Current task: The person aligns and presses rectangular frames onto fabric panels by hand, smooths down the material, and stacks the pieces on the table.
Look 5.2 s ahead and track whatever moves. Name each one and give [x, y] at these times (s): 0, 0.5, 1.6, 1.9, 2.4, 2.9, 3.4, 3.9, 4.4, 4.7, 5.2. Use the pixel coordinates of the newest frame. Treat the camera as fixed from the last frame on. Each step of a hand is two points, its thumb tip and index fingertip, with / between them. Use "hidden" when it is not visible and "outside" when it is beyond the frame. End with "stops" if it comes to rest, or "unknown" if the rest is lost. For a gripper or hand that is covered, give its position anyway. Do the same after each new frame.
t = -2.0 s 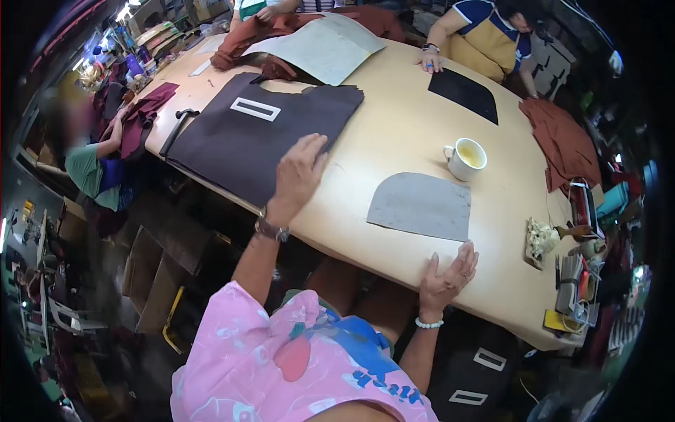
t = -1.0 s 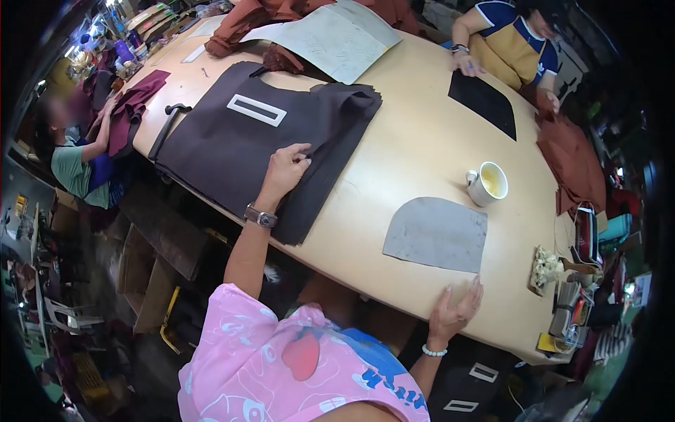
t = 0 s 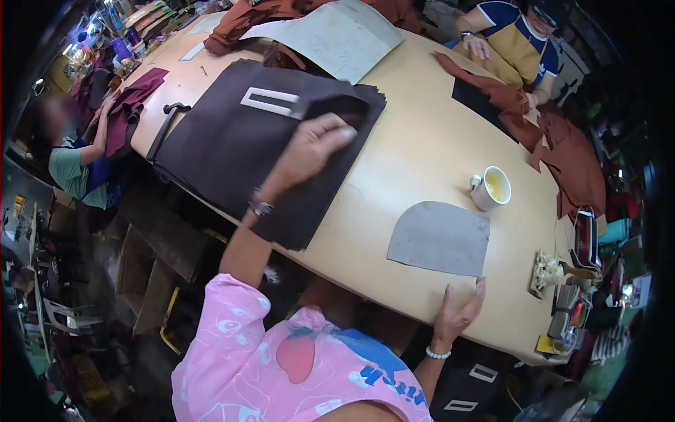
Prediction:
dark fabric panel with white rectangular frame: [258, 132] [321, 232] [424, 263] [422, 256] [419, 258] [414, 264] [417, 268] [418, 269] [415, 266] [412, 265] [408, 262]
left hand: [348, 134]/[349, 141] [412, 290]/[413, 282] [423, 277]/[424, 246] [426, 276]/[428, 246] [407, 261]/[410, 228] [404, 262]/[404, 233] [403, 261]/[404, 232] [402, 259]/[404, 229] [392, 246]/[397, 215] [390, 245]/[395, 214] [382, 238]/[385, 209]
right hand: [455, 290]/[483, 279] [433, 245]/[462, 221] [498, 212]/[512, 198] [471, 191]/[491, 187] [525, 164]/[531, 163] [496, 254]/[489, 225] [461, 278]/[465, 252] [461, 275]/[470, 258] [451, 271]/[456, 243] [433, 263]/[438, 234] [404, 251]/[405, 220]

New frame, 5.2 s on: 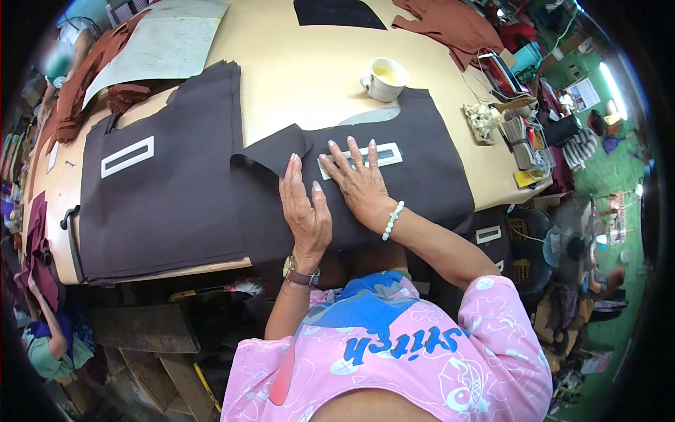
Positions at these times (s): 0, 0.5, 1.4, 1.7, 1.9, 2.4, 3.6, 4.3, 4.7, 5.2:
dark fabric panel with white rectangular frame: [352, 190] [363, 189] [369, 182] [388, 169] [370, 184] [376, 189] [486, 317] [474, 248] [490, 254] [490, 254]
left hand: [313, 186]/[297, 158] [308, 181]/[282, 158] [238, 127]/[238, 121] [217, 106]/[216, 87] [210, 126]/[212, 111] [232, 139]/[233, 127] [485, 272]/[484, 272] [412, 222]/[407, 215] [413, 232]/[410, 222] [459, 253]/[463, 237]
right hand: [342, 183]/[323, 155] [395, 167]/[364, 151] [437, 128]/[451, 111] [449, 124]/[466, 103] [443, 133]/[458, 110] [444, 134]/[454, 116] [527, 314]/[536, 308] [519, 218]/[529, 210] [515, 213]/[530, 217] [471, 180]/[489, 166]

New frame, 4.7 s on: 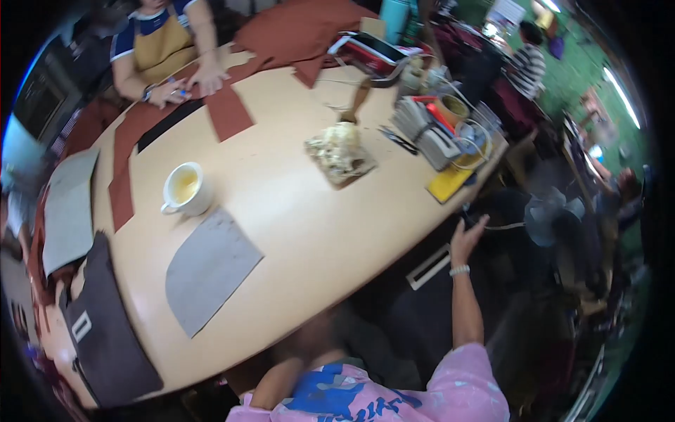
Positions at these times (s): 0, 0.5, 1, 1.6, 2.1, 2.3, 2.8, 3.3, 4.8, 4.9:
dark fabric panel with white rectangular frame: [103, 332] [103, 332] [103, 332] [106, 333] [105, 336] [106, 335] [106, 340] [108, 336] [187, 311] [192, 309]
left hand: [328, 308]/[326, 295] [291, 387]/[300, 365] [113, 346]/[104, 338] [118, 334]/[119, 333] [109, 338]/[111, 335] [110, 336]/[112, 335] [114, 340]/[113, 337] [121, 361]/[119, 360] [212, 343]/[192, 326] [218, 346]/[202, 331]
right hand: [464, 220]/[488, 215] [308, 275]/[329, 241] [324, 264]/[338, 235] [305, 265]/[313, 238] [306, 263]/[314, 236] [239, 284]/[233, 255] [95, 328]/[75, 300] [95, 306]/[70, 276] [255, 227]/[245, 184] [257, 224]/[252, 179]

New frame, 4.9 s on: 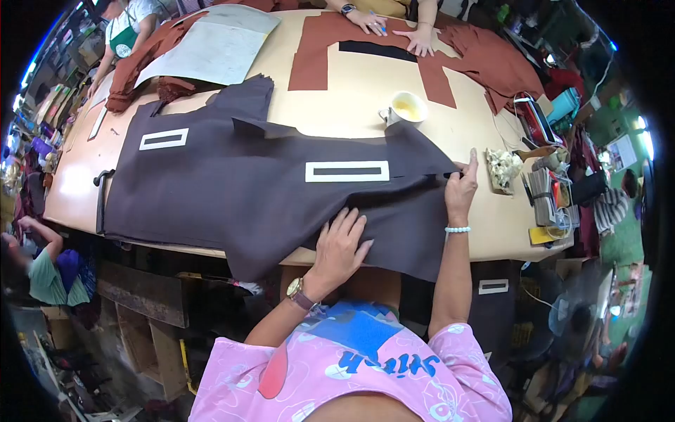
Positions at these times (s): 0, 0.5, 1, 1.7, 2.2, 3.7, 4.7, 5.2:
dark fabric panel with white rectangular frame: [329, 198] [369, 221] [381, 210] [381, 209] [375, 202] [371, 199] [376, 198] hidden
left hand: [367, 240]/[362, 218] [401, 258]/[403, 242] [369, 224]/[359, 199] stops
right hand: [458, 175]/[475, 147] [475, 200]/[491, 181] [468, 156]/[480, 134] [456, 163]/[479, 142] [409, 130]/[424, 104] [393, 104]/[405, 109] [397, 115]/[406, 117] [394, 111]/[406, 113]

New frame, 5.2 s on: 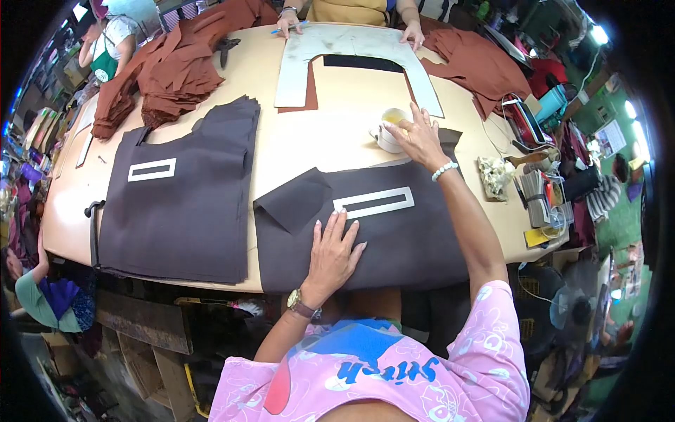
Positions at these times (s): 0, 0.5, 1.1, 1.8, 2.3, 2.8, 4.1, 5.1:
right hand: [385, 129]/[396, 130] [389, 141]/[401, 135] [396, 157]/[406, 133] [462, 125]/[481, 94] [418, 218]/[402, 190] [478, 205]/[494, 179] [511, 180]/[507, 175] [485, 200]/[505, 188]

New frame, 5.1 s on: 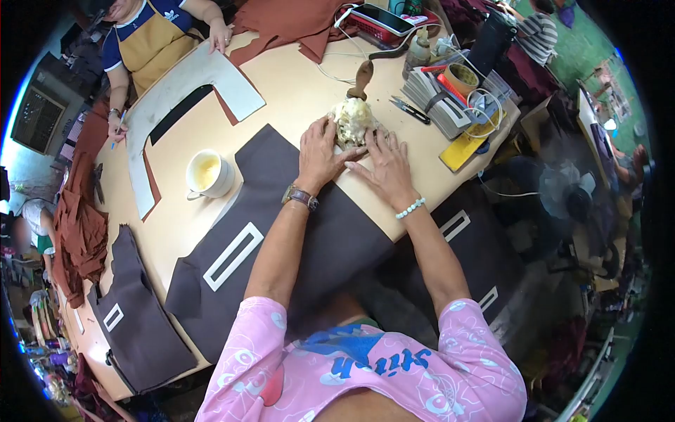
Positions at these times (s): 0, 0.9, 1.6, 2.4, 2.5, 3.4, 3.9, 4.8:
dark fabric panel with white rectangular frame: [256, 258] [256, 258] [256, 258] [256, 258] [256, 258] [256, 258] [256, 258] [257, 273]
left hand: [358, 151]/[334, 119] [359, 152]/[333, 119] [359, 154]/[336, 122] [359, 153]/[332, 116] [358, 153]/[332, 116] [359, 152]/[333, 116] [350, 140]/[317, 110] [198, 325]/[176, 314]
right hand: [348, 165]/[371, 129] [383, 136]/[379, 120] [383, 152]/[376, 131] [363, 149]/[357, 135] [362, 147]/[364, 131] [360, 161]/[373, 145] [416, 168]/[369, 164] [223, 197]/[212, 158]

